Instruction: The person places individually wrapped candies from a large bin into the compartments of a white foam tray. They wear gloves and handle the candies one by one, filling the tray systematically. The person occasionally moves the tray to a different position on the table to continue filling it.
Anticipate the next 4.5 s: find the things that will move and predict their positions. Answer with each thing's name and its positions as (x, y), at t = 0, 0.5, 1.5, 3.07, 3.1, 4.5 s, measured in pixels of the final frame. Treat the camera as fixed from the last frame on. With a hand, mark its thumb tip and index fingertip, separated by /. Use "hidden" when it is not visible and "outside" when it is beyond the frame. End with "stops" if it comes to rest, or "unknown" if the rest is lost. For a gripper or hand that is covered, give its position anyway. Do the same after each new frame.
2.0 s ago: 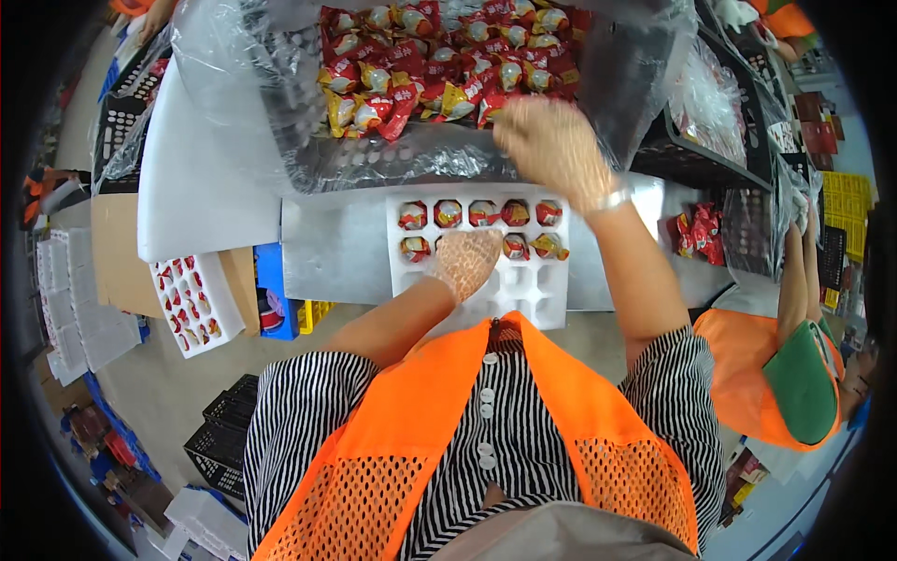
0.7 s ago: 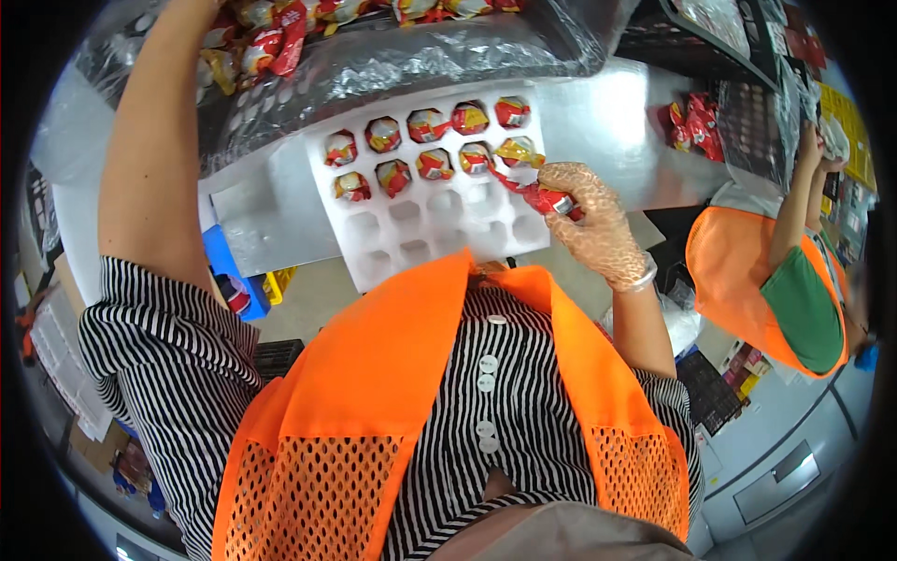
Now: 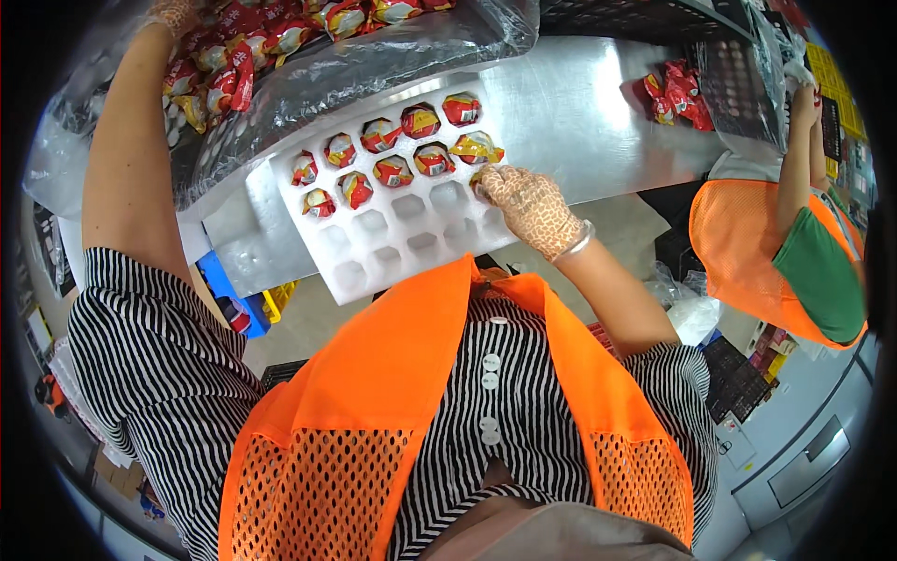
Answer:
red and yellow wrapped candy: hidden hidden (281, 199) (322, 248) stops
left hand: (195, 14)/outside (207, 19)/outside (281, 208)/(286, 184) (185, 23)/(174, 24) (174, 26)/(162, 28) (373, 254)/(333, 196)
right hand: (495, 197)/(490, 181) (489, 160)/(491, 150) (472, 160)/(468, 142) (232, 6)/outside (217, 17)/outside (458, 202)/(438, 189)

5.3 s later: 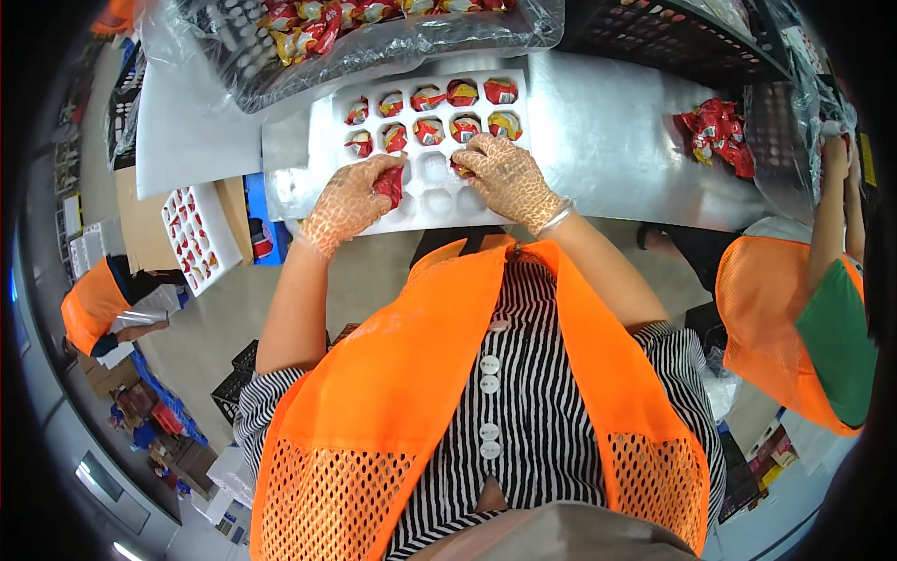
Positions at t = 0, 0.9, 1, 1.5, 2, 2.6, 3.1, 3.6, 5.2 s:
red and yellow wrapped candy: (388, 184) (404, 175) (401, 176) (397, 169) (398, 180) (404, 175) (410, 171) hidden (336, 384)
left hand: (385, 198)/(398, 159) (395, 187)/(405, 173) (393, 186)/(406, 171) (393, 180)/(393, 167) (398, 185)/(392, 180) (416, 179)/(417, 171) (409, 163)/(406, 163) (419, 173)/(417, 168) (336, 373)/(332, 373)
right hand: (473, 181)/(460, 160) (467, 181)/(459, 156) (464, 180)/(457, 155) (463, 177)/(463, 175) (625, 128)/(626, 118) (480, 191)/(459, 150) (481, 190)/(458, 148) (482, 181)/(459, 144) (496, 153)/(480, 110)

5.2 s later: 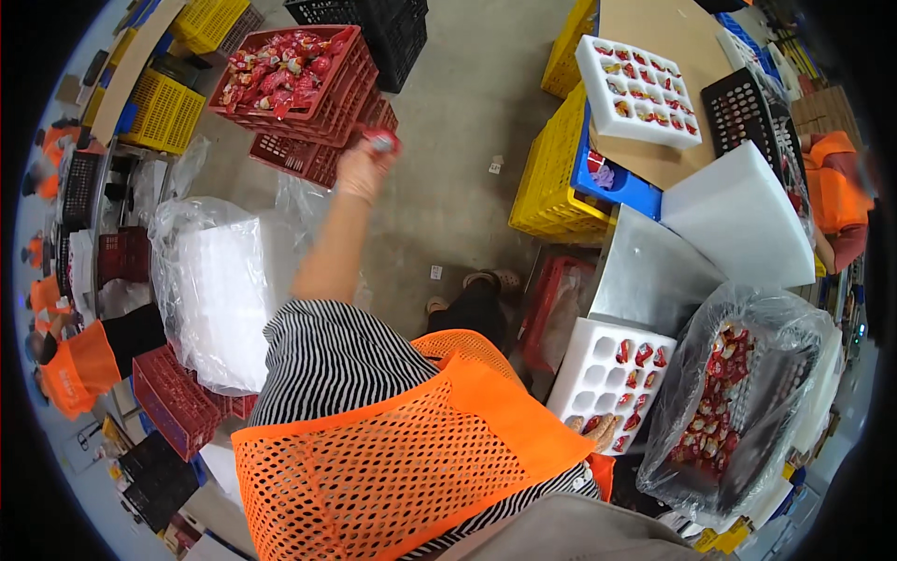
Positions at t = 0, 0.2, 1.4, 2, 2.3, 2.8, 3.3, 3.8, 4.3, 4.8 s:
pile of red wrapped candies: (539, 534) (539, 534) (539, 534) (543, 513) (577, 487) (580, 476) (578, 488) stops
red and yellow wrapped candy: hidden hidden hidden hidden hidden (587, 450) (601, 420) (603, 356) (601, 365) (604, 352)
red and yellow wrapped candy: hidden hidden hidden hidden hidden hidden (606, 485) (613, 386) (605, 387) (604, 387)
left hand: (397, 152)/(396, 143) (308, 93)/(318, 98) (575, 399)/(582, 393) (543, 502)/(568, 509) (553, 472)/(582, 481) (577, 455)/(594, 455) (609, 418)/(617, 404) (606, 368)/(614, 346) (594, 363)/(620, 365) (603, 369)/(609, 343)
right hand: (582, 416)/(614, 415) (582, 414)/(613, 413) (551, 475)/(559, 481) (556, 510)/(557, 523) (574, 477)/(587, 488) (557, 468)/(571, 470) (583, 483)/(588, 475) (591, 386)/(599, 385) (589, 386)/(590, 383) (587, 381)/(591, 375)

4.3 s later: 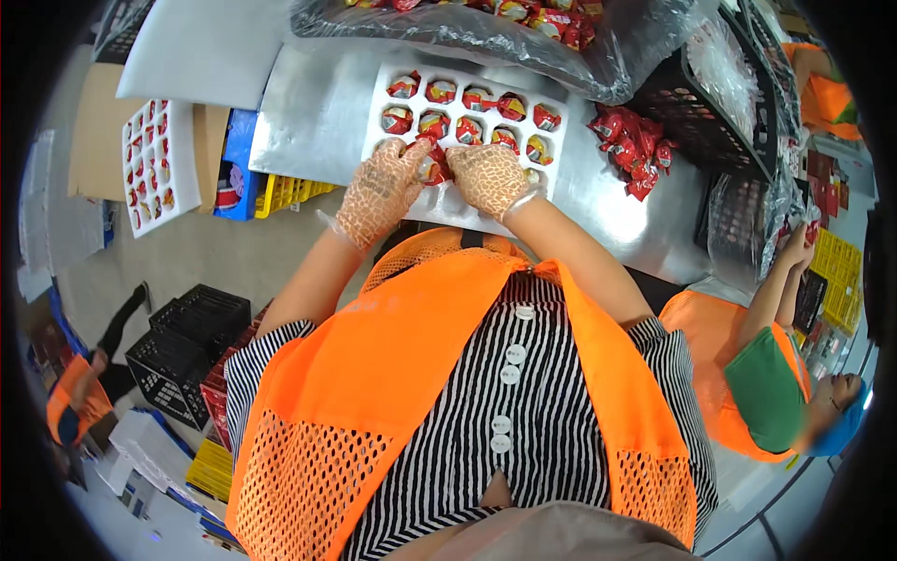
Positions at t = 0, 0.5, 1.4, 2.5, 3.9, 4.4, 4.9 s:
red and yellow wrapped candy: hidden hidden (571, 147) (524, 216) (541, 217) (541, 217) hidden
red and yellow wrapped candy: hidden hidden hidden hidden (619, 197) (620, 232) (498, 216)
red and yellow wrapped candy: hidden hidden hidden hidden hidden (621, 134) (414, 198)
left hand: (419, 186)/(424, 146) (430, 167)/(400, 156) (499, 156)/(489, 143) (369, 198)/(345, 178) (607, 181)/(607, 173) (621, 154)/(617, 134) (424, 208)/(409, 188)
right hand: (461, 173)/(460, 166) (452, 178)/(449, 166) (544, 163)/(550, 150) (503, 228)/(532, 221) (596, 195)/(607, 186) (626, 235)/(624, 220) (496, 224)/(507, 196)

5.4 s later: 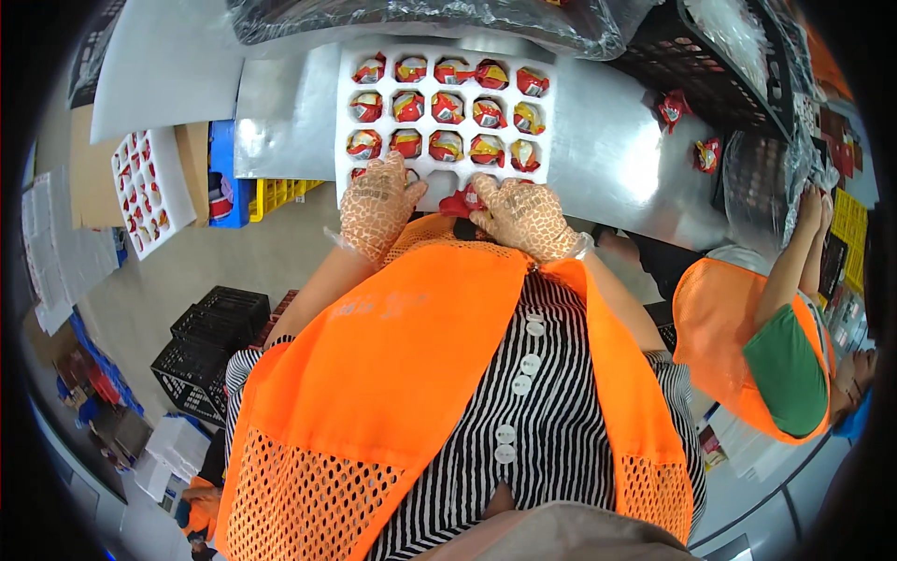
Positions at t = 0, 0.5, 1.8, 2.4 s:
red and yellow wrapped candy: (673, 108) (673, 108) (494, 186) (444, 197)
left hand: (421, 185)/(397, 167) (399, 190)/(405, 179) (439, 198)/(441, 169) (434, 199)/(440, 183)
right hand: (479, 214)/(491, 189) (480, 209)/(478, 193) (498, 189)/(496, 183) (452, 215)/(458, 175)

